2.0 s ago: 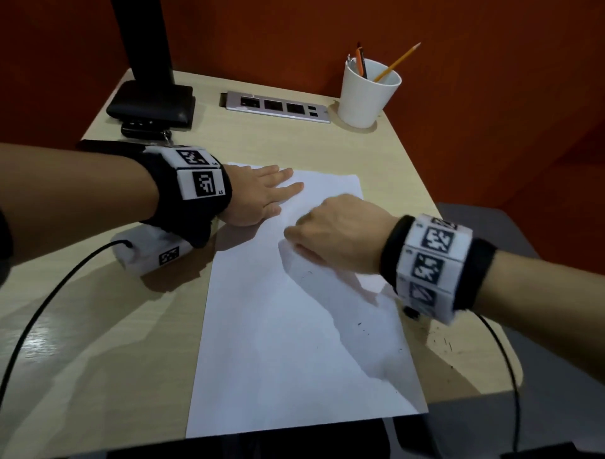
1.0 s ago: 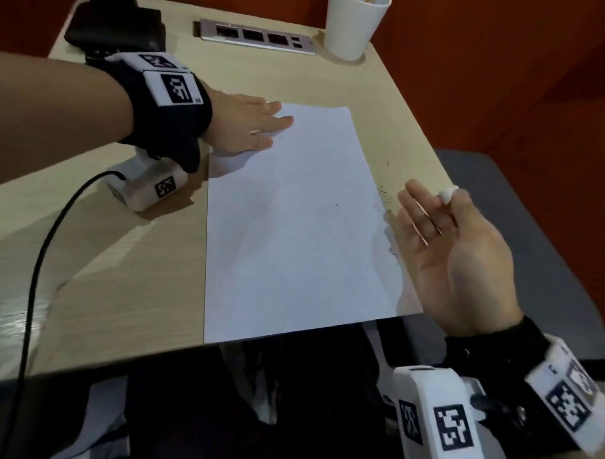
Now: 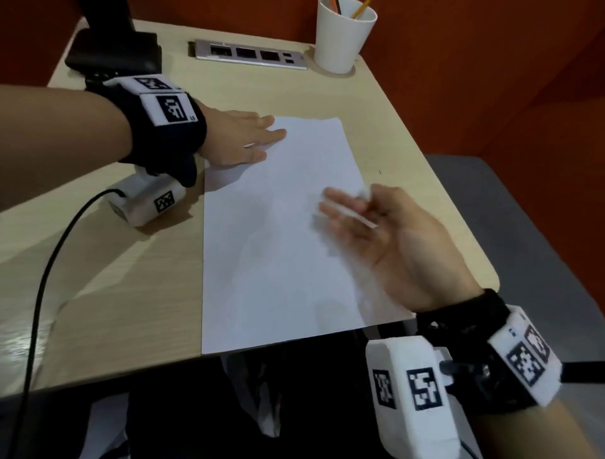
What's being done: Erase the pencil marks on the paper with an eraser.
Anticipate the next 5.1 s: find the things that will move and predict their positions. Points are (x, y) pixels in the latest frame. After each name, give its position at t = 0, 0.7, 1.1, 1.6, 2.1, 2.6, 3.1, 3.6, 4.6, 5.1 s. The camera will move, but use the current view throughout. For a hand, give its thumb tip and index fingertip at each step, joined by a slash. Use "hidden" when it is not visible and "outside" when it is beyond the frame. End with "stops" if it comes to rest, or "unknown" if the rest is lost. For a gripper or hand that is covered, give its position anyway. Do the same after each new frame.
white sheet of paper: (288, 227) (288, 227) (288, 227) (288, 227) (288, 227) (288, 227) (302, 227) (293, 222) stops
small white eraser: (374, 203) (406, 137) (360, 124) (296, 117) (343, 143) (402, 176) (384, 215) (388, 184) (333, 251) (425, 238)
left hand: (267, 151)/(281, 125) (266, 151)/(281, 126) (266, 151)/(282, 126) (266, 153)/(265, 95) (271, 152)/(271, 95) (267, 153)/(273, 108) (324, 179)/(348, 180) (242, 242)/(249, 176) stops
right hand: (367, 191)/(365, 204) (399, 143)/(393, 146) (357, 129)/(351, 132) (295, 119)/(293, 127) (302, 120)/(293, 129) (403, 173)/(392, 180) (386, 214)/(374, 216) (381, 182)/(384, 197) (329, 250)/(318, 276) (421, 244)/(397, 242)

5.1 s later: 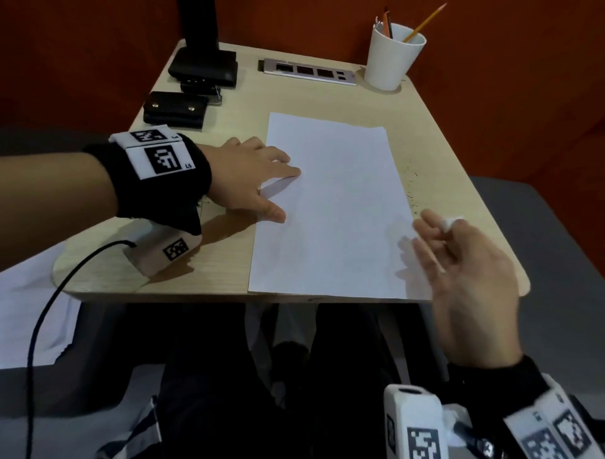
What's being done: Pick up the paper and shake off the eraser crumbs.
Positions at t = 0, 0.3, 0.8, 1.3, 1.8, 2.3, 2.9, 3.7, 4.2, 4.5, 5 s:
white sheet of paper: (333, 199) (333, 199) (336, 198) (377, 71) (422, 91) (418, 84) (401, 85) (426, 68) (428, 82) (429, 81) (446, 69)
small white eraser: (451, 223) (400, 241) (420, 237) (529, 226) (519, 234) (518, 232) (511, 233) (508, 230) (502, 228) (507, 228) (508, 228)
left hand: (289, 215)/(300, 166) (271, 180)/(257, 133) (286, 160)/(296, 157) outside outside/(399, 5) outside outside (398, 3)/outside (400, 8)/outside (404, 12)/outside (408, 13)/outside
right hand: (447, 230)/(424, 226) (407, 237)/(387, 253) (430, 235)/(402, 252) (532, 227)/(499, 240) (523, 233)/(492, 247) (520, 232)/(490, 244) (515, 233)/(484, 243) (509, 229)/(480, 243) (506, 227)/(476, 245) (509, 227)/(479, 244) (509, 225)/(480, 242)

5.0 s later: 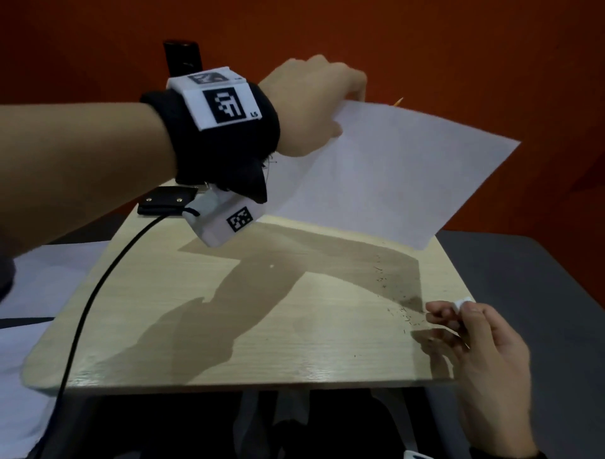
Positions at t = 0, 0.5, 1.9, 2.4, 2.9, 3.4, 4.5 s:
white sheet of paper: (373, 170) (310, 99) (288, 133) (307, 124) (305, 131) (310, 162) (280, 181)
small white eraser: (463, 306) (462, 301) hidden hidden hidden hidden (292, 204)
left hand: (338, 129)/(352, 108) (263, 56)/(255, 45) (332, 238)/(310, 212) (352, 200)/(331, 195) (414, 263)/(406, 272) (407, 267)/(396, 274) (309, 265)/(312, 237)
right hand: (464, 302)/(439, 321) (465, 302)/(442, 321) (336, 125)/(328, 130) (365, 119)/(352, 124) (368, 124)/(356, 129) (342, 155)/(343, 159) (328, 196)/(325, 200)

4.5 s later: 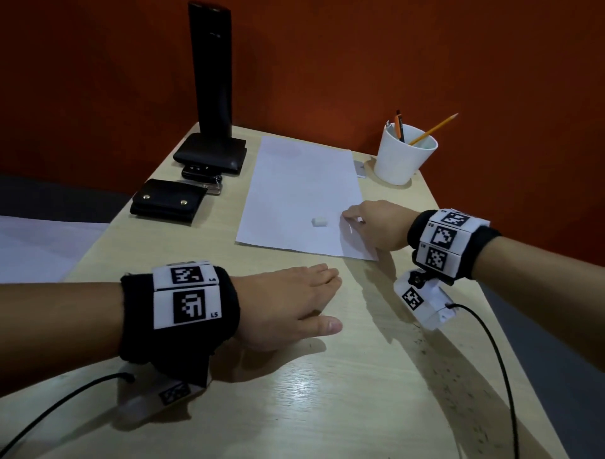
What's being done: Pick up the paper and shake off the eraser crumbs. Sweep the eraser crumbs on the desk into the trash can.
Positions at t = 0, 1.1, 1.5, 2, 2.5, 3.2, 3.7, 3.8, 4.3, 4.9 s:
dark eraser crumbs: (458, 397) (458, 397) (458, 397) (483, 413) outside outside outside outside outside outside
left hand: (339, 320)/(341, 275) (429, 260)/(423, 241) (474, 315)/(459, 325) (475, 351)/(474, 321) (517, 454)/(514, 414) (256, 356)/(214, 287) (321, 402)/(285, 311) (240, 411)/(196, 322) (533, 391)/(479, 342) (518, 392)/(469, 342)
right hand: (361, 221)/(354, 223) (512, 358)/(467, 337) (458, 339)/(431, 303) (474, 403)/(455, 339) (508, 422)/(474, 359) outside/(471, 379) outside/(507, 381) outside/(513, 386) (572, 451)/(550, 380) (490, 439)/(481, 369)

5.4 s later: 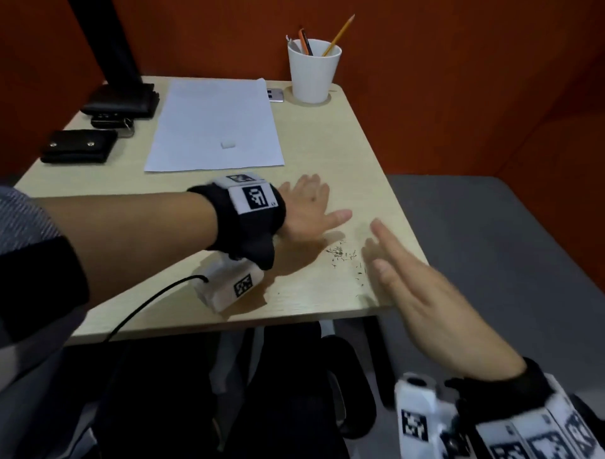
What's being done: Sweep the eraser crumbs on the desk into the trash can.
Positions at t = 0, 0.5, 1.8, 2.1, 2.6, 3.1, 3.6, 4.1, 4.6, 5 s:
dark eraser crumbs: (342, 256) (342, 256) (342, 256) (342, 256) (342, 256) (357, 272) (344, 255) stops
left hand: (342, 214)/(320, 186) (286, 280)/(250, 235) (319, 207)/(309, 227) (348, 233)/(333, 203) (292, 265)/(297, 243) (339, 243)/(340, 260) (170, 265)/(131, 229) (91, 247)/(47, 217) (359, 252)/(319, 217) (312, 230)/(300, 210)
right hand: (376, 262)/(371, 217) (403, 262)/(387, 222) (375, 259)/(374, 222) (401, 244)/(398, 210) (361, 223)/(350, 199) (331, 231)/(327, 212) (357, 264)/(341, 223) (380, 274)/(363, 230) (388, 269)/(388, 235) (379, 284)/(390, 249)

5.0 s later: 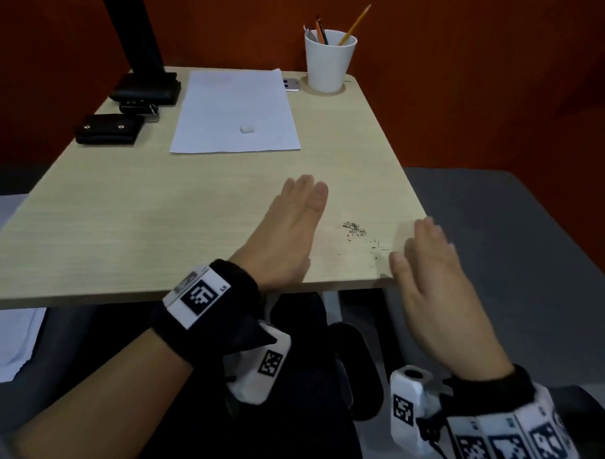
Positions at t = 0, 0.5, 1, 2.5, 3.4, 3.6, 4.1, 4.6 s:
black mesh trash can: (354, 371) (354, 371) (354, 371) (349, 321) (373, 349) (374, 348) (375, 356) (374, 356)
dark eraser crumbs: (354, 229) (354, 229) (354, 229) (354, 229) (374, 246) hidden hidden hidden
left hand: (330, 202)/(318, 187) (339, 171)/(364, 167) (333, 229)/(359, 189) (373, 222)/(363, 197) (371, 240)/(357, 220) (394, 269)/(393, 255) (404, 291)/(400, 258) (410, 315)/(409, 266)
right hand: (393, 252)/(403, 223) (391, 278)/(398, 238) (394, 274)/(381, 237) (354, 342)/(346, 343) (450, 395)/(435, 413) (446, 391)/(436, 404) (435, 385)/(437, 399) (430, 382)/(427, 394)

